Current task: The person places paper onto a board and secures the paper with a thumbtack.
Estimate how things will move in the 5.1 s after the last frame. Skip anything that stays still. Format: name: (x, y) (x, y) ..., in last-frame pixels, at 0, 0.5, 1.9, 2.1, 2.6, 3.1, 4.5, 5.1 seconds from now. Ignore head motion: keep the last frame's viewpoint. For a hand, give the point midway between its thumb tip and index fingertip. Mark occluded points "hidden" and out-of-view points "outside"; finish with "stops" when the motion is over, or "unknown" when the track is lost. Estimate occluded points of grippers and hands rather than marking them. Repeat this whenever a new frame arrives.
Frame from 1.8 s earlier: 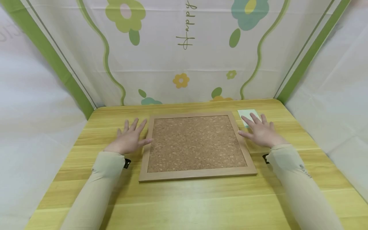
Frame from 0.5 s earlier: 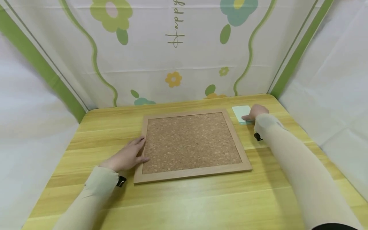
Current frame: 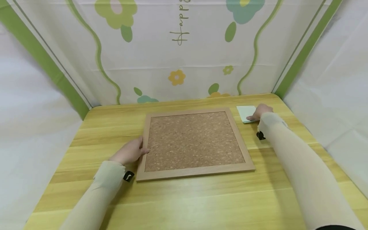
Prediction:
pale green note paper: (247, 114) (249, 114) (222, 111) (212, 114) (193, 125) (185, 132) (184, 137) (188, 138)
left hand: (147, 146) (148, 145) (148, 146) (147, 146) (171, 131) (175, 138) (174, 141) (177, 146)
right hand: (254, 117) (260, 114) (228, 117) (219, 120) (202, 132) (194, 137) (192, 137) (195, 138)

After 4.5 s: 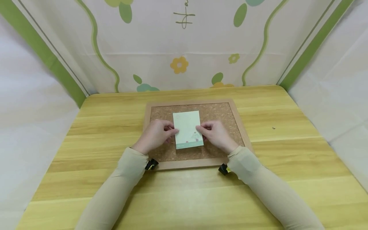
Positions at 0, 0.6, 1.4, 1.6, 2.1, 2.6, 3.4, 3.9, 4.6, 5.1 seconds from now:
small metal thumbtack: (274, 128) (274, 128) (274, 128) (274, 128) (274, 128) (274, 128) (274, 128) (274, 127) (274, 122) (259, 115)
right hand: (196, 130) (199, 131) (201, 133) (201, 133) (203, 134) (239, 109) (279, 125) (277, 129) (277, 125) (263, 117)

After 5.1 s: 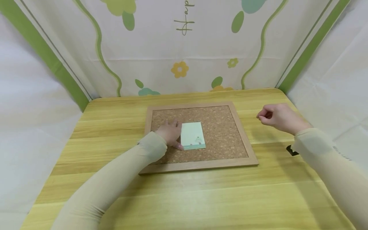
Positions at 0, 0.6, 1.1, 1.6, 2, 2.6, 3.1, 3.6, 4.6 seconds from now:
small metal thumbtack: (258, 117) (230, 120) (211, 123) (192, 123) (184, 124) (181, 126) stops
right hand: (261, 119) (234, 124) (213, 124) (194, 124) (186, 124) stops

